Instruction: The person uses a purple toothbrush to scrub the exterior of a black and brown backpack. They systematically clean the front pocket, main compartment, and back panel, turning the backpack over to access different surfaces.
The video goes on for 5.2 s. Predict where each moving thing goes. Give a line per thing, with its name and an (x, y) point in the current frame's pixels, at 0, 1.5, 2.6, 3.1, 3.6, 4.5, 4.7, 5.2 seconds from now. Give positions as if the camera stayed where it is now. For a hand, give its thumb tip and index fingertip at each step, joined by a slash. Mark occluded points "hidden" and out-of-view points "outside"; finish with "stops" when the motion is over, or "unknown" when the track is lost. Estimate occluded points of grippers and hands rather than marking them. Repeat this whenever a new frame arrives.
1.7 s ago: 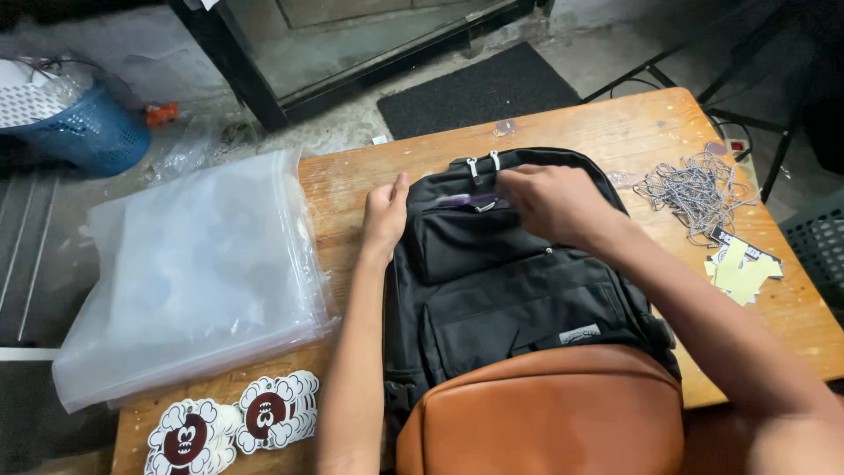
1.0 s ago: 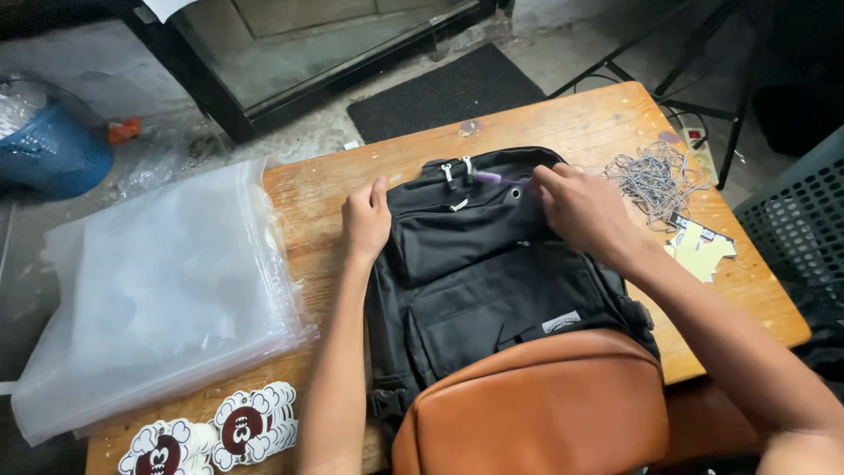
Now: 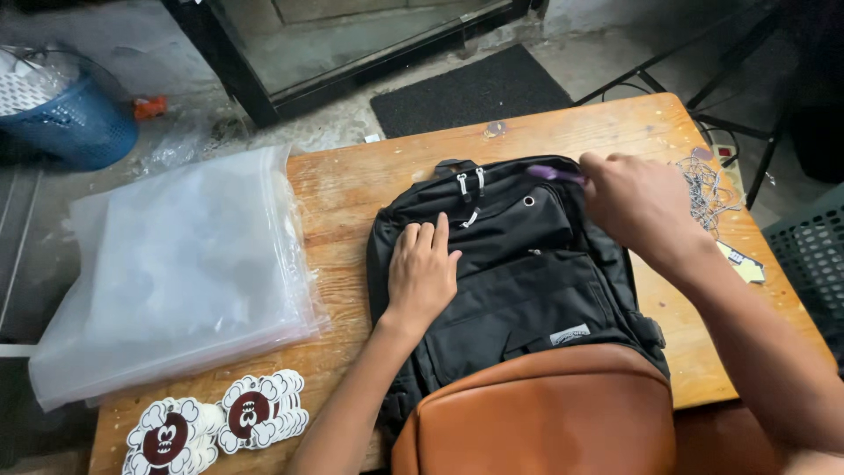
black and brown backpack: (517, 314) (515, 321) (526, 322) (519, 326) (512, 332) stops
purple toothbrush: (578, 178) (443, 259) (421, 312) (433, 372) (434, 231) (496, 177) (437, 217) (491, 190)
left hand: (459, 254)/(442, 219) (382, 223)/(386, 220) (384, 221)/(387, 221) (380, 224)/(385, 224) (390, 239)/(384, 230) (386, 234)/(385, 223) (379, 242)/(384, 240) (410, 266)/(418, 226)
right hand: (597, 184)/(591, 181) (461, 261)/(466, 256) (443, 321)/(441, 315) (453, 378)/(452, 373) (461, 246)/(456, 234) (517, 191)/(520, 182) (461, 223)/(457, 217) (515, 208)/(507, 193)

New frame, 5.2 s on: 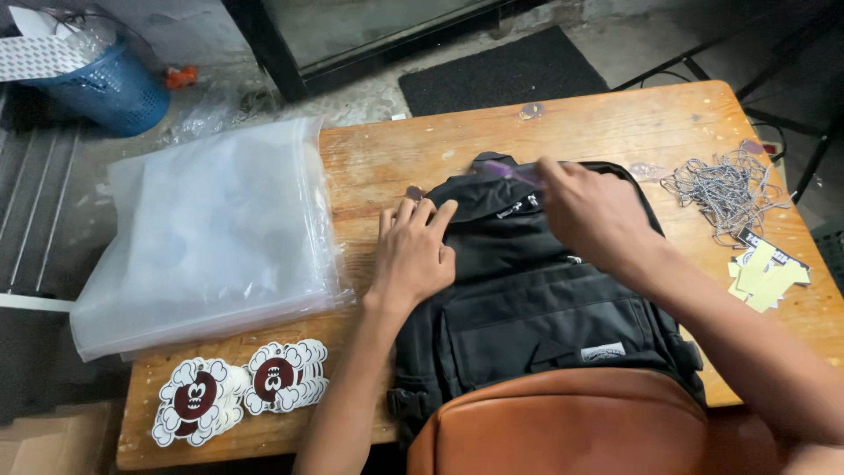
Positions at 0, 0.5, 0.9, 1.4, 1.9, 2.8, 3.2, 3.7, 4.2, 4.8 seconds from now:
black and brown backpack: (543, 319) (544, 322) (546, 322) (550, 323) (554, 322) (541, 332) (540, 330) (541, 332) (543, 331) (552, 334)
purple toothbrush: (530, 177) (614, 167) (541, 202) (662, 215) (597, 262) (603, 188) (623, 169) (580, 201) (593, 209) (705, 291)
left hand: (441, 250)/(452, 210) (476, 266)/(451, 228) (477, 265)/(461, 235) (483, 260)/(472, 219) (524, 229)/(596, 168) (518, 239)/(536, 215) (517, 241)/(527, 222) (518, 239)/(528, 223) (518, 241)/(527, 224) (525, 235)/(533, 227)
right hand: (554, 196)/(546, 181) (621, 198)/(617, 180) (561, 239)/(551, 218) (638, 237)/(661, 232) (636, 252)/(618, 247) (626, 196)/(614, 183) (641, 180)/(630, 172) (605, 194)/(597, 199) (620, 216)/(609, 217) (692, 316)/(689, 302)

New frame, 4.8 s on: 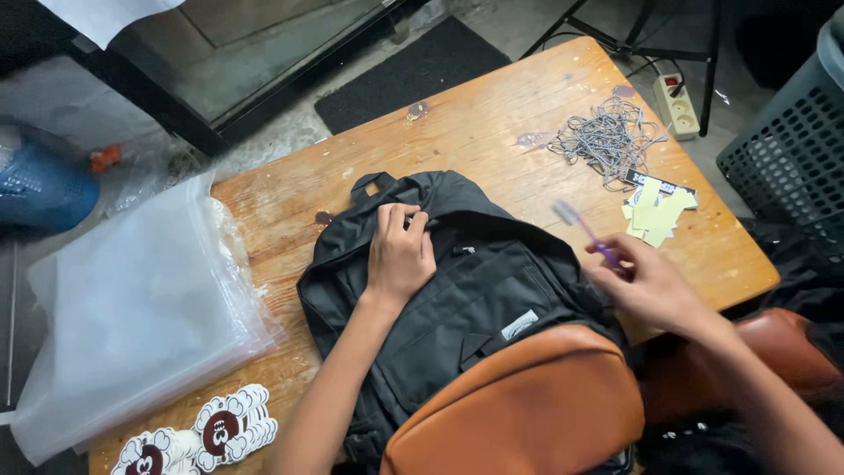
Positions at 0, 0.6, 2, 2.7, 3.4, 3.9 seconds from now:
black and brown backpack: (468, 319) (464, 320) (464, 312) (462, 317) (453, 327) (431, 325)
purple toothbrush: (595, 241) (536, 259) (546, 206) (580, 283) (587, 263) (557, 258)
left hand: (421, 234)/(424, 225) (491, 234)/(481, 248) (471, 255)/(485, 249) (472, 256)/(486, 248) (352, 338)/(330, 313) (346, 383)/(311, 362)
right hand: (589, 268)/(586, 255) (566, 272)/(567, 272) (569, 216)/(560, 219) (601, 289)/(593, 294) (555, 313)/(599, 286) (537, 298)/(567, 299)

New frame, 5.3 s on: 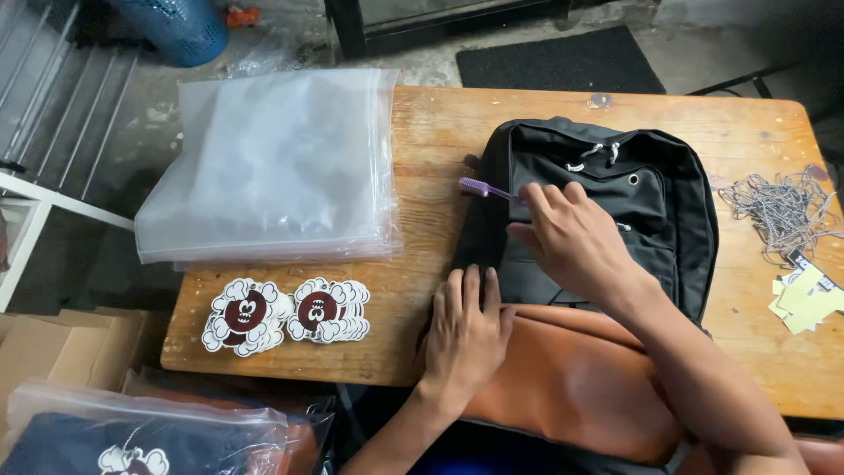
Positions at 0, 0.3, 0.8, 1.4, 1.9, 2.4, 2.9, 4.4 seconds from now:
black and brown backpack: (587, 284) (585, 285) (585, 281) (597, 289) (599, 288) (593, 287) (593, 293) (605, 299)
purple toothbrush: (510, 197) (504, 252) (507, 194) (530, 170) (547, 192) (544, 188) (571, 192) (600, 346)
left hand: (512, 309)/(490, 273) (512, 307)/(487, 274) (514, 308)/(494, 277) (529, 290)/(494, 216) (549, 261)/(539, 177) (544, 258)/(523, 203) (543, 259)/(520, 207) (525, 379)/(531, 300)
right hand: (519, 230)/(530, 203) (531, 251)/(527, 249) (539, 199)/(523, 196) (547, 187)/(549, 180) (561, 198)/(558, 195) (561, 201)/(565, 196) (592, 203)/(583, 192) (636, 367)/(627, 362)

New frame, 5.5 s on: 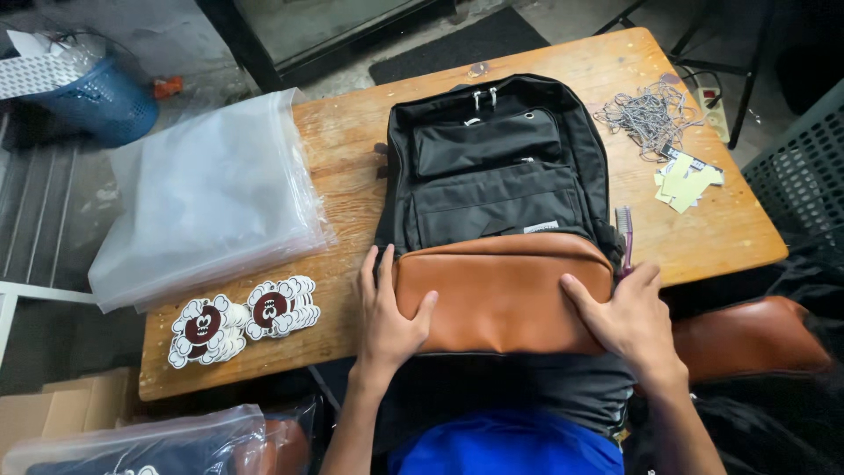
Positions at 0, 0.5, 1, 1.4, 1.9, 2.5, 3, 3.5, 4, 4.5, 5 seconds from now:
black and brown backpack: (501, 218) (541, 191) (467, 163) (465, 142) (434, 159) (502, 220) (497, 220) (495, 213) (498, 212) (499, 215) (504, 219)
purple toothbrush: (628, 251) (663, 123) (524, 78) (523, 110) (540, 132) (531, 188) (439, 184) (428, 156) (438, 199) (414, 174) (455, 104)
left hand: (434, 297)/(391, 244) (447, 271)/(428, 241) (470, 137)/(462, 156) (395, 203)/(395, 132) (310, 206)/(302, 135) (386, 306)/(386, 278) (442, 293)/(415, 252) (436, 295)/(423, 228) (438, 295)/(425, 236) (435, 293)/(423, 236) (435, 196)/(420, 188)
right hand: (565, 276)/(630, 281) (600, 211)/(647, 179) (467, 176)/(489, 128) (457, 177)/(508, 151) (500, 164)/(536, 157) (516, 228)/(555, 211) (429, 201)/(460, 189) (431, 173)/(452, 174) (456, 191)/(459, 190) (426, 162)/(432, 166) (457, 129)/(462, 109)

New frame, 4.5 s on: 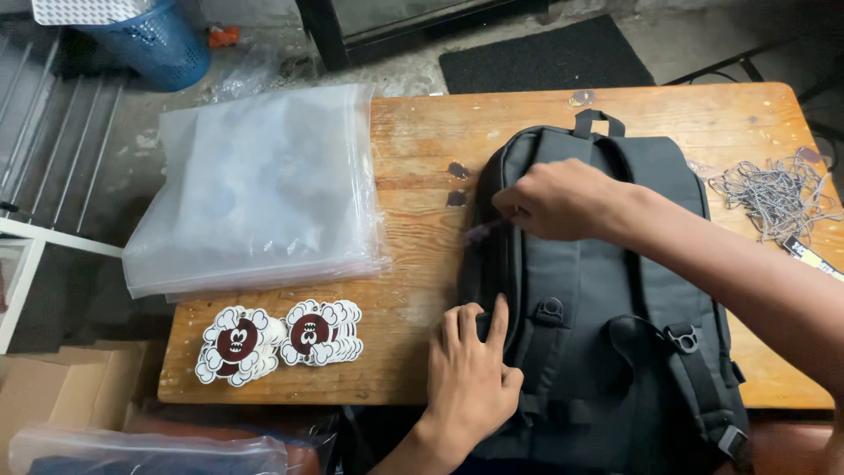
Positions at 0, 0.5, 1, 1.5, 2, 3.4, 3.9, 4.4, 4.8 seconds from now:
black and brown backpack: (600, 301) (598, 299) (596, 276) (589, 272) (596, 289) (593, 304) (600, 312) (598, 311) (603, 321)
purple toothbrush: (501, 222) (561, 145) (580, 130) (587, 145) (612, 128) (618, 339) (590, 347) (610, 406) outside
left hand: (503, 369)/(502, 301) (530, 265)/(508, 244) (536, 214)/(547, 162) (558, 257)/(545, 219) (557, 256)/(544, 220) (533, 241)/(530, 189) (545, 331)/(564, 273) (534, 315)/(565, 274) (575, 339)/(566, 273)
right hand: (519, 212)/(524, 216) (557, 175)/(567, 151) (600, 149)/(593, 130) (606, 162)/(604, 160) (630, 148)/(618, 136) (662, 354)/(626, 343) (626, 391)/(605, 366) (647, 439)/(620, 411) outside

